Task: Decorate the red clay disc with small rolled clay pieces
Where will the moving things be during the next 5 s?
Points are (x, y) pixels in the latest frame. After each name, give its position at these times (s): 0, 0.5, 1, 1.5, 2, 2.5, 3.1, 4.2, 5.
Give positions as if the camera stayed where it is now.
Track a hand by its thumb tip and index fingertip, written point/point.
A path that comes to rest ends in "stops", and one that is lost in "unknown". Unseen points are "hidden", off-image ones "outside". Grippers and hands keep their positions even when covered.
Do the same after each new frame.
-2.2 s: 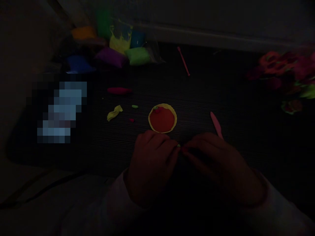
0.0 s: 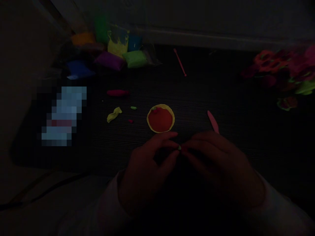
small magenta clay berry with green tip: (182, 149) (179, 150) (176, 149) (158, 120) (158, 117) (166, 110) stops
left hand: (174, 153)/(178, 137) (174, 153)/(175, 138) (172, 153)/(174, 141) (141, 134)/(144, 127) (140, 136)/(146, 129) (141, 137)/(147, 130) stops
right hand: (189, 155)/(183, 149) (187, 158)/(181, 152) (184, 157)/(178, 151) (162, 123)/(158, 121) (161, 121)/(159, 117) (166, 114)/(169, 111) (162, 118)/(168, 112) (166, 117)/(165, 111) (167, 119)/(167, 113)

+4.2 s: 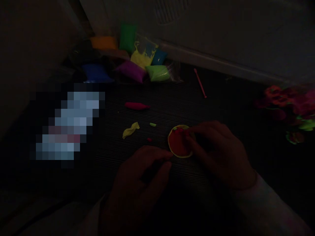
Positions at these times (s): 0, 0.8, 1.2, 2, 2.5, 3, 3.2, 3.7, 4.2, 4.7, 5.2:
left hand: (167, 162)/(174, 158) (166, 164)/(175, 157) (166, 165)/(175, 159) (185, 171)/(190, 153) (185, 171)/(189, 154) (185, 171)/(189, 154) (184, 171)/(190, 153) (185, 171)/(190, 154) (182, 171)/(187, 153) (169, 165)/(173, 148) (131, 144)/(131, 135)
right hand: (190, 140)/(188, 133) (191, 142)/(190, 136) (190, 141)/(189, 135) (193, 142)/(193, 135) (188, 141)/(191, 135) (189, 140)/(190, 136) (189, 141)/(190, 136) (189, 140)/(189, 136) (207, 132)/(201, 128) (201, 130)/(193, 121) (191, 134)/(187, 122)

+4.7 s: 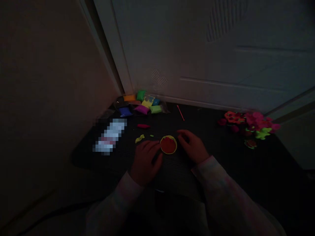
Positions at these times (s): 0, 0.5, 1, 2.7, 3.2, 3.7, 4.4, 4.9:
red clay disc with yellow rim: (168, 145) (168, 144) (174, 140) stops
left hand: (159, 155)/(161, 145) (140, 145)/(141, 141) (140, 140)/(140, 137) unknown
right hand: (179, 138)/(175, 133) (175, 141)/(173, 134) (179, 133)/(181, 128) unknown

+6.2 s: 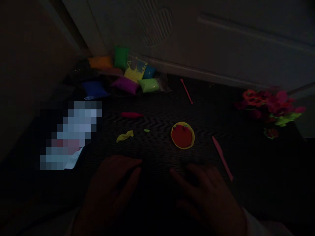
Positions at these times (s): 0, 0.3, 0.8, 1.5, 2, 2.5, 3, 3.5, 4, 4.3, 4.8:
small magenta clay piece: hidden hidden hidden hidden (176, 170) (177, 170) (177, 170) (183, 178) stops
left hand: (139, 172)/(140, 163) (137, 173)/(140, 164) (138, 172)/(140, 163) (138, 171)/(141, 162) (138, 172)/(141, 163) (172, 173)/(175, 168) (170, 173)/(175, 170) (176, 179)/(181, 176) (175, 179)/(181, 180) (176, 180)/(182, 180) (177, 181)/(182, 179)
right hand: (175, 199)/(170, 172) (176, 205)/(169, 175) (175, 202)/(170, 173) (176, 202)/(169, 172) (197, 191)/(187, 168) (188, 190)/(179, 174) (189, 187)/(180, 173) (184, 184)/(180, 179) (184, 185)/(179, 180) (185, 183)/(181, 182) (186, 185)/(183, 178)

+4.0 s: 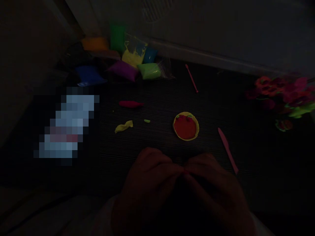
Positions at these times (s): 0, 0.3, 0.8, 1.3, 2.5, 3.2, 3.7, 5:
left hand: (176, 171)/(184, 172) (178, 172)/(184, 172) (179, 173)/(184, 171) (179, 172)/(186, 171) (173, 171)/(180, 167) (172, 170)/(180, 167) (172, 170)/(179, 166) (172, 167)/(180, 164)
right hand: (186, 177)/(181, 172) (188, 175)/(184, 174) (188, 177)/(185, 170) (188, 175)/(185, 171) (186, 183)/(183, 161) (183, 186)/(181, 161) (195, 183)/(191, 157) (188, 185)/(180, 160)

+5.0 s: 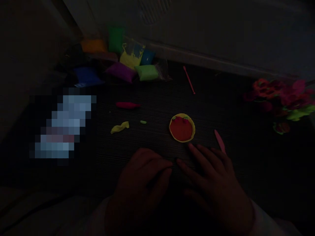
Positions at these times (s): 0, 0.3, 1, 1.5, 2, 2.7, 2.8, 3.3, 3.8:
small magenta clay piece: hidden hidden (188, 158) (187, 159) (183, 164) (183, 165) (184, 165) (182, 169) hidden
pink plastic clay knife: (221, 146) (221, 146) (221, 146) (221, 146) (227, 148) (240, 180) (245, 186) (241, 186) (224, 185)
left hand: (166, 169)/(174, 166) (168, 171)/(177, 162) (161, 161)/(168, 155) (176, 167)/(180, 162) (174, 169)/(179, 163) (175, 164)/(180, 162) (176, 164)/(180, 162) (173, 170)/(179, 167) (174, 171)/(182, 161)
right hand: (183, 187)/(176, 162) (187, 188)/(180, 166) (221, 180)/(207, 166) (195, 162)/(188, 156) (218, 164)/(218, 154) (240, 180)/(231, 182) (243, 185)/(233, 185) (237, 189)/(228, 185) (229, 194)/(223, 191)

